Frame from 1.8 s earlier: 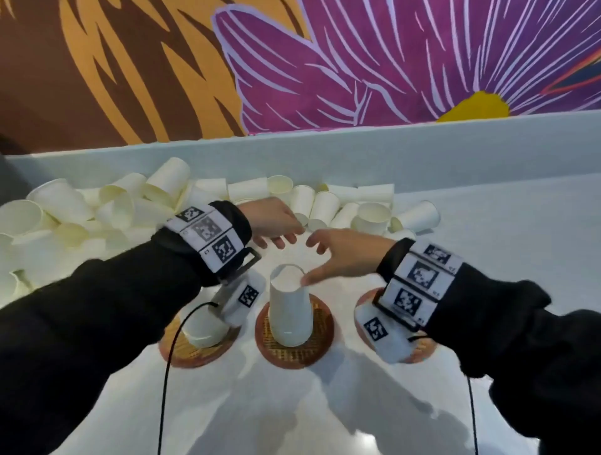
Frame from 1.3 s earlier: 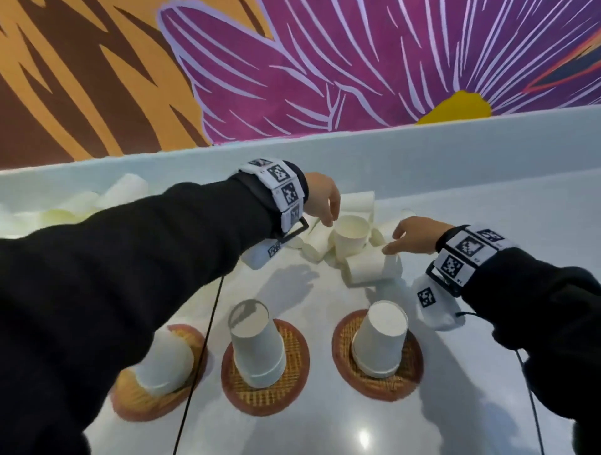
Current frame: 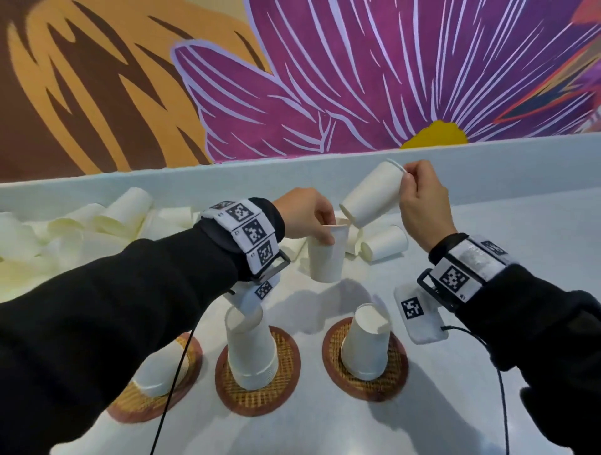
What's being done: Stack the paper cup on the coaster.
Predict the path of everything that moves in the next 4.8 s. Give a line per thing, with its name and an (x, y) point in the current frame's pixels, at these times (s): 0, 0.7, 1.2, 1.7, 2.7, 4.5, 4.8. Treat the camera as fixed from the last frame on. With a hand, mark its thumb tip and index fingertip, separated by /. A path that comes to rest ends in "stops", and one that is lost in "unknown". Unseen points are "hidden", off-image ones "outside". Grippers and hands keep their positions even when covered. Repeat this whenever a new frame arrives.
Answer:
white paper cup: (327, 251) (307, 331) (307, 331) (307, 331) (321, 242) hidden hidden
white paper cup: (373, 193) (346, 215) (327, 220) (266, 254) (306, 197) hidden hidden
left hand: (334, 236)/(332, 228) (329, 222)/(315, 206) (340, 241)/(323, 196) (286, 223)/(259, 238) (318, 193)/(303, 224) unknown
right hand: (410, 171)/(402, 172) (373, 185)/(365, 185) (342, 207)/(336, 211) (301, 298)/(309, 270) (315, 203)/(315, 210) (383, 236)/(405, 225) (385, 246)/(392, 248)

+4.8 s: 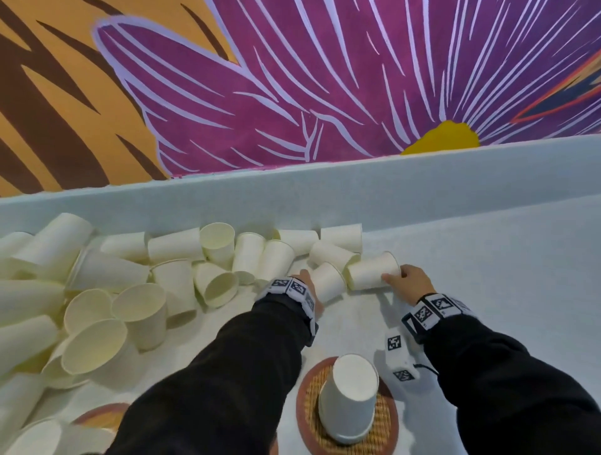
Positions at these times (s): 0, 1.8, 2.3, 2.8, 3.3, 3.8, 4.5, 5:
white paper cup: (333, 255) (332, 257) (333, 272) (347, 268) (256, 255) (196, 376) (202, 415) (202, 415)
white paper cup: (275, 262) hidden hidden (289, 271) hidden hidden hidden hidden
white paper cup: hidden hidden hidden hidden (204, 344) (204, 344) (204, 344) (233, 304)
left hand: (310, 304)/(300, 293) (285, 273)/(277, 238) unknown
right hand: (385, 276)/(393, 277) (341, 271)/(342, 253) (340, 263)/(340, 261) (373, 255)/(367, 245) (264, 236)/(275, 291) outside/(184, 395) (239, 342)/(252, 301) (275, 275)/(285, 261)

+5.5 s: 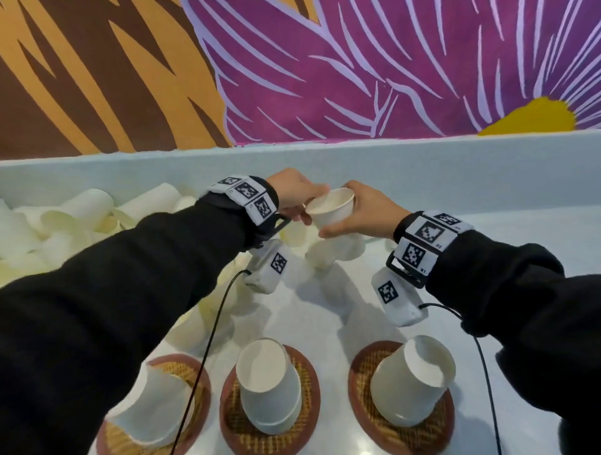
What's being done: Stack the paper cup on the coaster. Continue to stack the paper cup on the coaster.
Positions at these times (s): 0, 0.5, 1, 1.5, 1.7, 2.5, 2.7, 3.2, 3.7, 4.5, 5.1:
white paper cup: (331, 208) (351, 233) (359, 220) (271, 239) (179, 300) (140, 403) (144, 397) (144, 397) hidden hidden hidden
white paper cup: (295, 225) (302, 230) (317, 215) hidden hidden hidden hidden hidden hidden hidden hidden
white paper cup: hidden hidden hidden (176, 332) (176, 332) (176, 332) (176, 332) (103, 300) (116, 410) (126, 413) (126, 413)
white paper cup: hidden hidden hidden hidden hidden hidden hidden hidden (49, 343) (43, 309) (57, 346)
left hand: (325, 189)/(319, 206) (292, 221)/(294, 222) (296, 189)/(296, 200) (262, 195)/(236, 216) (173, 262)/(150, 272) (127, 324)/(146, 307) (162, 335)/(170, 325) (99, 285)/(101, 309) (84, 306)/(88, 283) (65, 243)/(93, 265) (6, 233)/(38, 247)
right hand: (320, 234)/(334, 201) (341, 258)/(346, 230) (342, 246)/(345, 210) (257, 272)/(286, 190) (144, 302)/(183, 235) (47, 381)/(115, 350) (172, 309)/(179, 300) (35, 326)/(103, 246) (75, 434)/(121, 355) (93, 317)/(144, 261) (109, 355)/(133, 276)

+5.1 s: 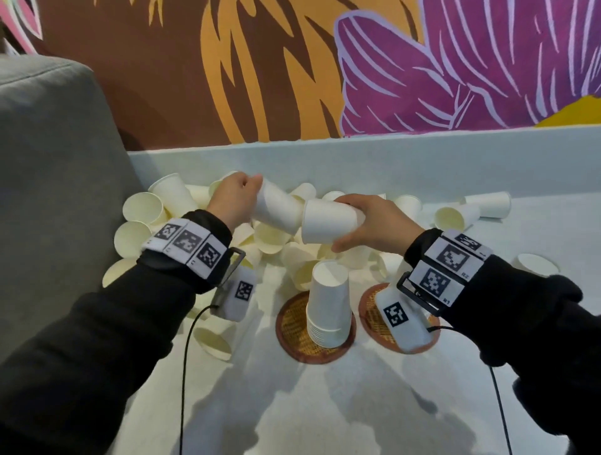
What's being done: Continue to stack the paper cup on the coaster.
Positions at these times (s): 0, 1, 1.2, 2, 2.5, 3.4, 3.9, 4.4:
white paper cup: (331, 221) (331, 297) (329, 299) (336, 296) (336, 296) hidden hidden hidden
white paper cup: (216, 338) (216, 338) (253, 349) (302, 225) (351, 202) (408, 282) stops
left hand: (258, 172)/(261, 187) (287, 297)/(291, 274) (252, 353)/(281, 312) (248, 302)/(244, 285) (332, 153)/(340, 169) (401, 215)/(397, 222) unknown
right hand: (328, 248)/(329, 204) (307, 296)/(319, 261) (305, 297)/(313, 258) (309, 263)/(310, 217) (341, 240)/(354, 189) (392, 273)/(404, 253) (446, 223)/(440, 229) (420, 187)/(434, 166)

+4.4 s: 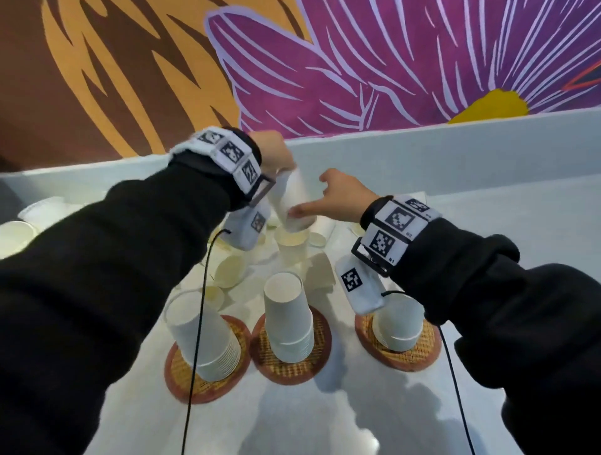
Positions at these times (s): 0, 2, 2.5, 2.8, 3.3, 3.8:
white paper cup: (293, 199) (400, 297) (396, 279) (399, 268) stops
white paper cup: hidden hidden hidden hidden (411, 182) (427, 195)
white paper cup: (372, 221) (372, 221) (372, 221) (372, 221) (372, 221) (380, 210)
right hand: (290, 209)/(319, 180) (374, 291)/(384, 263) (366, 270)/(377, 247) (388, 209)/(402, 191) (413, 177)/(425, 171) (448, 183)/(447, 192)

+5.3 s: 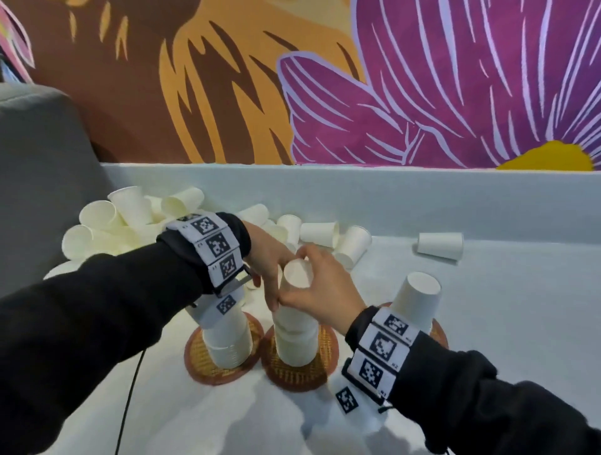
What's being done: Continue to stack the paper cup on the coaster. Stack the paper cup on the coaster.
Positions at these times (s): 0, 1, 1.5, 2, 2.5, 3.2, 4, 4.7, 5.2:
white paper cup: (297, 296) (318, 277) stops
white paper cup: hidden hidden (232, 215) (264, 207) (255, 217) (191, 214) (224, 286) (246, 273) (246, 273)
white paper cup: hidden (252, 268) (252, 268) (256, 268) (214, 202) hidden hidden hidden hidden
white paper cup: hidden hidden hidden hidden (150, 289) (158, 291) (166, 293) (158, 292) (164, 302)
white paper cup: hidden hidden hidden hidden hidden hidden hidden (103, 267) (118, 266)
left hand: (281, 310)/(299, 293) (227, 276)/(240, 258) (217, 202)/(221, 210) (249, 270)/(258, 252) (204, 179)/(208, 184) (212, 231)/(221, 206) (170, 281)/(189, 269) (149, 280)/(153, 272) (125, 256)/(100, 234)
right hand: (273, 294)/(291, 256) (244, 290)/(245, 263) (227, 251)/(243, 216) (260, 232)/(276, 201) (264, 239)/(267, 206) (146, 218)/(207, 175) (196, 287)/(224, 253) (158, 321)/(182, 282) (169, 330)/(185, 289)

